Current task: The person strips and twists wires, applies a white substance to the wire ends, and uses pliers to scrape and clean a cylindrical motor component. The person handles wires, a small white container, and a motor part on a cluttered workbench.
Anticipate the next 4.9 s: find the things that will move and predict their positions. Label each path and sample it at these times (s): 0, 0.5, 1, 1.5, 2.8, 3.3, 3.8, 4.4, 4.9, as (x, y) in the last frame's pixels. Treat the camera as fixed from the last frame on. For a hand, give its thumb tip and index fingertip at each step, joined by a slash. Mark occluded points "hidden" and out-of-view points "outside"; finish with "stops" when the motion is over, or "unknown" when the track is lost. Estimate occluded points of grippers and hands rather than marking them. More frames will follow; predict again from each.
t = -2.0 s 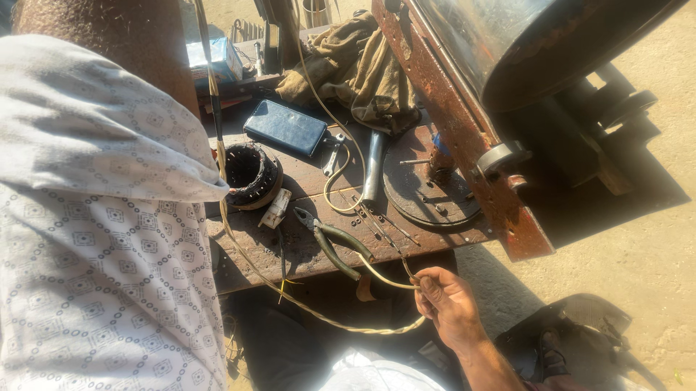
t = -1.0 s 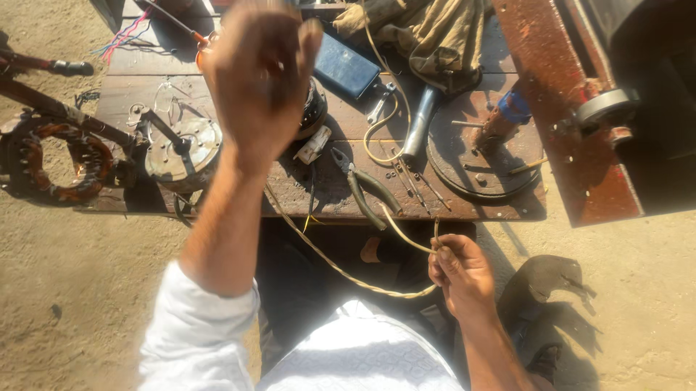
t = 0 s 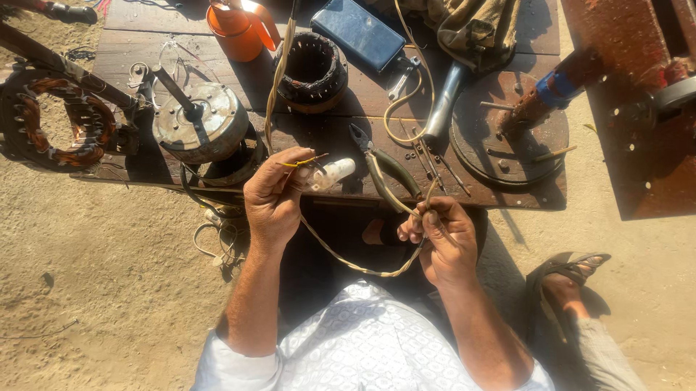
white cylindrical capacitor with black lead: (329, 174) (339, 174) (342, 173) (349, 165) (371, 208) (378, 210) (377, 207) stops
beige twisted two-wire cable: (332, 253) (338, 251) (334, 253) (339, 257) (347, 263) (358, 266) (359, 265) (355, 259) (358, 256)
left hand: (311, 171)/(310, 155) (343, 169)/(341, 145) (342, 176)/(339, 141) (355, 173)/(336, 155) (363, 233)/(350, 204) (370, 236)/(357, 208) (369, 234)/(359, 207) (358, 226)/(349, 201) (365, 231)/(353, 204)
right hand: (431, 215)/(425, 209) (455, 234)/(445, 223) (445, 236)/(435, 222) (438, 237)/(425, 226) (393, 219)/(388, 189) (384, 222)/(386, 194) (398, 203)/(385, 190) (386, 205)/(380, 185) (374, 212)/(379, 185)

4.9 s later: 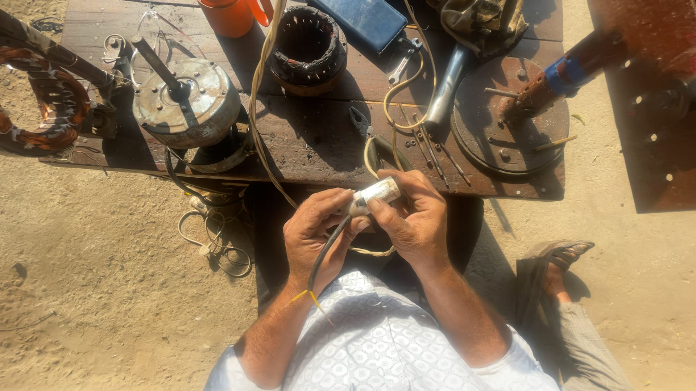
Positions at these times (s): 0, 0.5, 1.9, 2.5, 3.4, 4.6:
white cylindrical capacitor with black lead: (374, 195) (371, 198) (330, 120) (327, 127) stops
beige twisted two-wire cable: (357, 251) (357, 252) (335, 241) (347, 261) (296, 233) (298, 224)
left hand: (364, 224)/(352, 197) (363, 225)/(352, 197) (321, 144)/(312, 124) (336, 236)/(341, 230) (340, 253)/(342, 257) (342, 252)/(343, 257)
right hand: (375, 205)/(379, 177) (390, 190)/(378, 178) (417, 201)/(412, 184) (389, 244)/(385, 241) (365, 244)/(365, 235) (373, 227)/(375, 219)

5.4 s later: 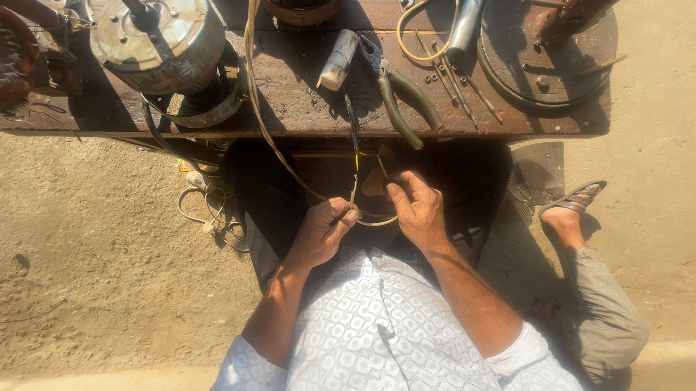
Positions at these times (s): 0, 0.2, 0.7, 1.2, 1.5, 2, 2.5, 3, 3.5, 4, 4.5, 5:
white cylindrical capacitor with black lead: (338, 60) (338, 60) (338, 60) (338, 60) (338, 60) (338, 60) (338, 60) (338, 60) (326, 78) (506, 67) (655, 72) (620, 44)
beige twisted two-wire cable: (307, 188) (307, 187) (307, 188) (307, 188) (308, 187) (308, 189) (307, 195) (306, 197) (294, 198) (296, 191) (288, 164) (286, 159)
left hand: (359, 213)/(358, 219) (359, 212)/(357, 219) (360, 212)/(357, 219) (359, 212)/(357, 219) (359, 212)/(358, 218) (359, 211)/(357, 217) (357, 212)/(357, 217) (353, 227)/(355, 227) (326, 227)/(329, 227) (319, 224)/(326, 228) stops
right hand: (388, 185)/(390, 183) (389, 184)/(390, 183) (388, 185)/(390, 182) (389, 185)/(390, 181) (390, 184)/(393, 178) (390, 184)/(391, 180) (387, 186)/(388, 183) (388, 194)/(393, 183) (348, 82)/(322, 67) (491, 82)/(508, 38) (639, 89)/(689, 40) (603, 67)/(649, 14)

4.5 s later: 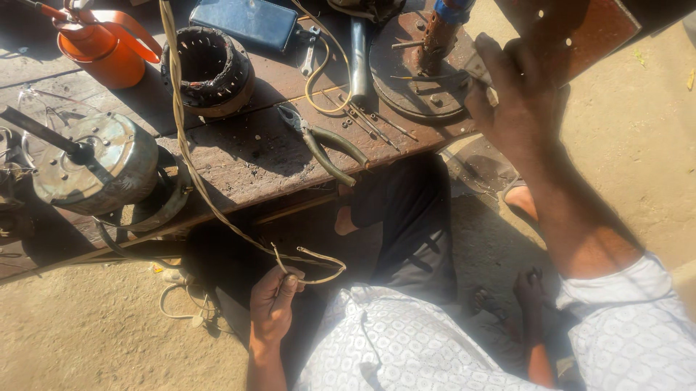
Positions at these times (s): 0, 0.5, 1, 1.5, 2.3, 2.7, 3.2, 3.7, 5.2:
white cylindrical capacitor with black lead: (480, 74) (450, 63) (431, 53) (427, 66) (270, 147) (267, 154) stops
beige twisted two-wire cable: (245, 237) (242, 233) (239, 232) (249, 245) (258, 260) (263, 259) (258, 265) (258, 250) (259, 251)
left hand: (296, 278)/(303, 278) (294, 277)/(303, 277) (293, 277)/(302, 278) (295, 277)/(303, 278) (298, 281)/(305, 284) (300, 280)/(309, 278) (312, 278)/(321, 276) (311, 277)/(319, 268) (311, 279)/(319, 270)
right hand: (482, 86)/(488, 48) (451, 79)/(458, 39) (430, 66)/(435, 29) (411, 72)/(416, 45) (293, 154)/(263, 133) (328, 176)/(321, 152) (341, 260)/(338, 253) (335, 229)/(334, 220) (329, 239)/(327, 230)

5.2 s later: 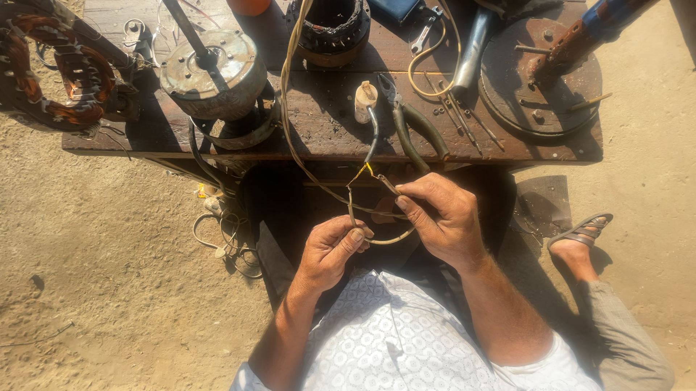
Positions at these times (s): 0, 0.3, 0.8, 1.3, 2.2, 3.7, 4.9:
white cylindrical capacitor with black lead: (365, 102) (365, 102) (365, 102) (365, 102) (547, 110) (568, 48) (564, 41)
beige twisted two-wire cable: (324, 189) (324, 189) (326, 197) (317, 209) (314, 205) (310, 193) (310, 192)
left hand: (358, 235)/(367, 230) (357, 235)/(366, 230) (360, 238)/(368, 239) (337, 244)/(347, 246) (320, 241)/(330, 246) stops
right hand: (396, 201)/(397, 191) (396, 200)/(397, 191) (415, 203)/(411, 195) (406, 187)/(400, 176) (516, 114)/(552, 87) (557, 64)/(587, 28) (548, 56)/(584, 24)

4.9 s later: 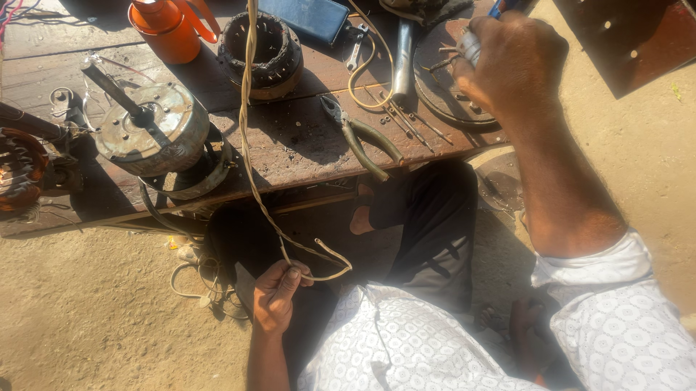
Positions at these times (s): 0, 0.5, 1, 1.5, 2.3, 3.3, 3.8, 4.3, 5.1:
white cylindrical capacitor with black lead: (470, 46) (479, 45) (488, 49) (486, 48) (494, 46) (458, 72) (431, 87) stops
beige twisted two-wire cable: (276, 228) (277, 228) (278, 229) (278, 229) (281, 229) (279, 230) (270, 242) (265, 239) (268, 229)
left hand: (295, 270)/(307, 272) (295, 270)/(306, 271) (295, 268)/(307, 270) (295, 267)/(307, 269) (298, 269)/(308, 270) (296, 271)/(308, 271) (288, 274)/(300, 276) (283, 274)/(292, 267) (294, 261)/(304, 257)
right hand: (461, 60)/(483, 28) (468, 53)/(487, 29) (477, 54)/(496, 28) (479, 52)/(495, 40) (477, 53)/(500, 30) (450, 89)/(472, 46) (500, 330)/(541, 323) unknown

